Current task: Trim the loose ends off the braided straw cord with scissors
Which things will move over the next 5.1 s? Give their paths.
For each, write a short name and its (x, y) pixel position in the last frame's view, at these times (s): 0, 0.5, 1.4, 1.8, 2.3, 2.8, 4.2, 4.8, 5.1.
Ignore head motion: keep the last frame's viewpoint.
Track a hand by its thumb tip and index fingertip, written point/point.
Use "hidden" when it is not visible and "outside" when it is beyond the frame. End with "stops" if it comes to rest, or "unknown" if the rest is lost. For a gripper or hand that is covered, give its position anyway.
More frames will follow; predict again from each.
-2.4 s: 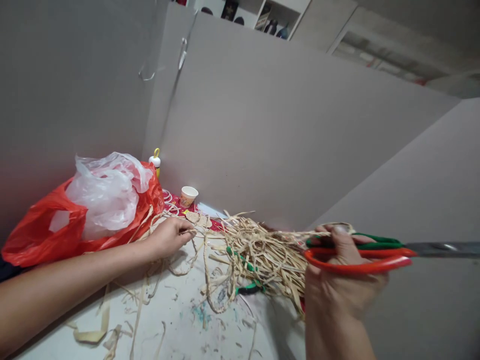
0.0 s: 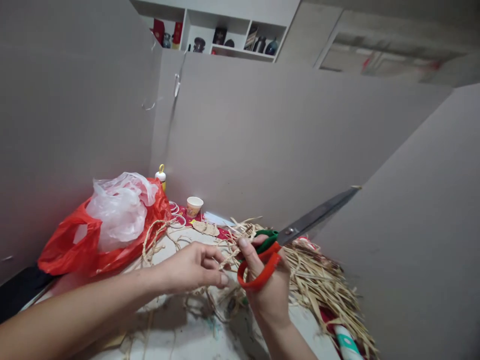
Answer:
red and green handled scissors: (281, 240) (263, 241) (241, 240) (241, 242) (231, 245) (225, 247) (223, 250) (218, 250) (217, 250)
braided straw cord: (227, 261) (217, 262) (210, 259) (210, 260) (198, 246) (189, 236) (189, 234) (186, 238) (186, 238)
left hand: (236, 283)/(232, 272) (216, 263)/(216, 268) (207, 260)/(210, 261) (209, 264)/(210, 263) (199, 245)/(200, 244) (188, 234)/(188, 230) (184, 231)/(186, 224) stops
right hand: (243, 241)/(252, 242) (230, 246)/(239, 246) (217, 248)/(226, 248) (216, 250)/(225, 249) (213, 253)/(219, 255) (220, 255)/(230, 252) (219, 258)/(228, 261) stops

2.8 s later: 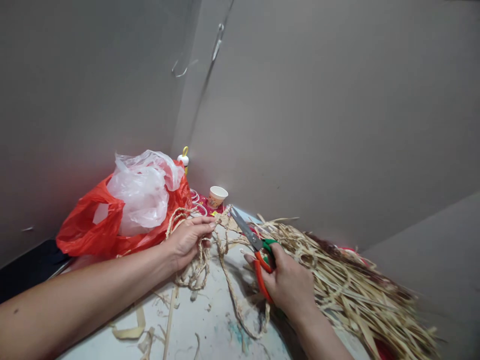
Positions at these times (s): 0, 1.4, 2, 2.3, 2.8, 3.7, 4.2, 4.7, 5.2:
red and green handled scissors: (257, 247) (255, 250) (246, 249) (245, 248) (248, 246) (280, 236) (310, 241) (311, 240) (268, 243)
braided straw cord: (219, 230) (217, 228) (213, 232) (213, 232) (215, 229) (238, 245) (244, 253) (249, 261) (229, 234)
left hand: (218, 228)/(217, 223) (212, 223)/(213, 215) (211, 226)/(216, 218) (211, 226)/(215, 218) (211, 226)/(217, 217) (238, 255)/(239, 248) (241, 254)/(244, 263) (245, 271)/(242, 272) (226, 239)/(230, 233)
right hand: (251, 256)/(263, 254) (250, 259)/(260, 264) (247, 262)/(255, 260) (245, 261)/(255, 259) (246, 258)/(260, 261) (252, 252)/(259, 250) (271, 246)/(279, 245) (270, 245)/(280, 244) (253, 253)/(260, 253)

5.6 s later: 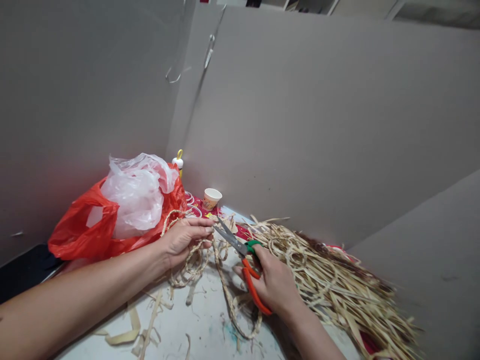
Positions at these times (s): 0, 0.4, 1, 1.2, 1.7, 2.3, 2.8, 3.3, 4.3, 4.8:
red and green handled scissors: (243, 251) (243, 251) (243, 253) (243, 251) (243, 251) (242, 252) (253, 250) (281, 241) (293, 241) (306, 238)
braided straw cord: (213, 231) (212, 230) (212, 233) (212, 234) (213, 235) (211, 236) (213, 233) (238, 255) (241, 265) (242, 267)
left hand: (212, 233)/(215, 225) (213, 234)/(215, 223) (214, 233)/(212, 214) (214, 234)/(213, 216) (215, 233)/(212, 214) (213, 233)/(212, 215) (215, 235)/(213, 216) (235, 264)/(236, 241) (241, 270)/(238, 267) (242, 270)/(240, 273)
right hand: (243, 267)/(249, 258) (247, 267)/(252, 261) (244, 266)/(253, 264) (244, 264)/(254, 261) (245, 264)/(255, 262) (242, 266)/(258, 269) (244, 259)/(256, 264) (248, 253)/(255, 249) (260, 246)/(267, 245) (271, 242)/(280, 243)

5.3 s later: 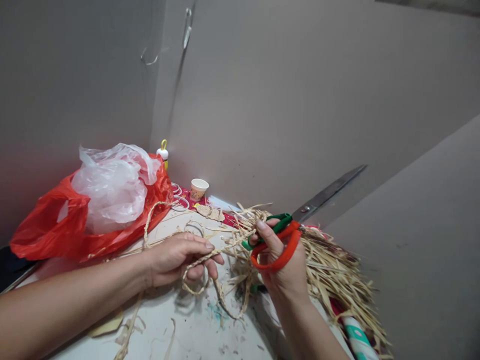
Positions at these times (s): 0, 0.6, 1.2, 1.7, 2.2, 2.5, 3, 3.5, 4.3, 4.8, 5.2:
red and green handled scissors: (295, 219) (309, 216) (239, 227) (226, 234) (225, 236) (225, 237) (234, 231) (261, 226) (403, 228) (387, 229) (285, 230)
braided straw cord: (221, 250) (226, 250) (197, 216) (196, 218) (196, 219) (196, 219) (198, 215) (220, 248) (231, 225) (228, 211) (229, 243)
left hand: (216, 248)/(220, 262) (219, 259)/(218, 258) (196, 213)/(194, 215) (197, 217)/(198, 218) (199, 217)/(197, 222) (198, 217)/(195, 221) (198, 216)/(196, 216) (219, 254)/(222, 259) (207, 228)/(206, 237) (187, 204)/(185, 208) (223, 255)/(225, 237)
right hand: (259, 222)/(267, 223) (265, 219)/(273, 219) (232, 239)/(243, 239) (228, 247)/(234, 242) (225, 248)/(237, 246) (226, 248)/(238, 249) (228, 242)/(242, 248) (227, 237)/(237, 234) (326, 213)/(349, 221) (319, 213)/(336, 224) (244, 232)/(254, 233)

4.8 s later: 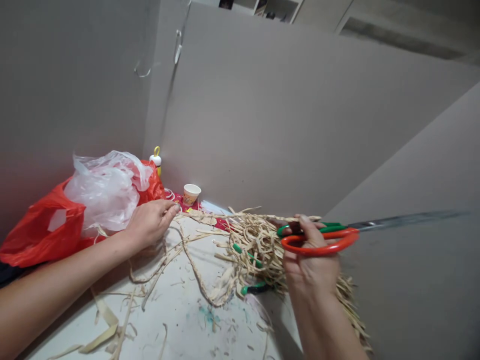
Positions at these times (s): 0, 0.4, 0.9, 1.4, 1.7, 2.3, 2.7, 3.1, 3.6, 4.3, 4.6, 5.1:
red and green handled scissors: (353, 229) (268, 232) (267, 233) (263, 239) (253, 236) (276, 225) (273, 222) (232, 224) (218, 237) (215, 237) (215, 237) (223, 236)
braided straw cord: (217, 216) (219, 246) (219, 248) (215, 247) (209, 244) (219, 245) (216, 248) (202, 228) (187, 213) stops
left hand: (179, 209)/(178, 213) (213, 258)/(215, 241) (212, 256)/(218, 251) (210, 251)/(212, 257) (208, 241)/(203, 258) (208, 251)/(212, 251) (209, 252)/(210, 249) (194, 231)/(192, 225) (183, 218)/(183, 214) (186, 217)/(185, 215) stops
right hand: (298, 216)/(313, 226) (232, 235)/(242, 236) (231, 237)/(240, 237) (223, 243)/(234, 243) (218, 244)/(227, 244) (238, 232)/(247, 230) (239, 228)/(248, 228) (223, 232)/(226, 238) (215, 252)/(224, 246) (214, 252)/(224, 244) (215, 252)/(225, 247) (219, 247)/(228, 249)

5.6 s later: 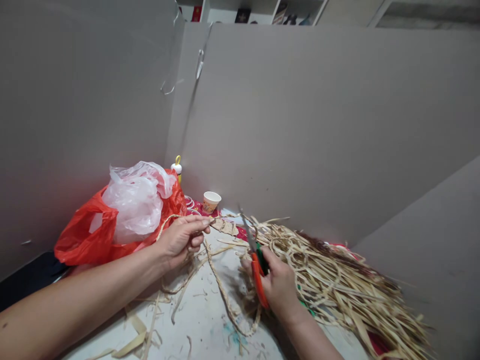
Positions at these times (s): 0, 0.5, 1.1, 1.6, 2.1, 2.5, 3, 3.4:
red and green handled scissors: (253, 247) (284, 244) (269, 248) (267, 247) (255, 242) (272, 233) (409, 166) outside
braided straw cord: (212, 221) (234, 255) (228, 260) (226, 247) (227, 241) (233, 249) (257, 219) (266, 202)
left hand: (212, 224)/(211, 224) (229, 260)/(235, 260) (225, 264)/(230, 270) (222, 252)/(221, 257) (222, 244)/(223, 242) (227, 259)/(235, 262) (218, 239)/(222, 242) (205, 225)/(212, 226)
right hand: (243, 260)/(252, 262) (248, 253)/(254, 250) (234, 256)/(239, 259) (238, 255)/(247, 255) (235, 254)/(241, 251) (241, 248)/(251, 244) (337, 179)/(362, 185) (400, 167)/(434, 172)

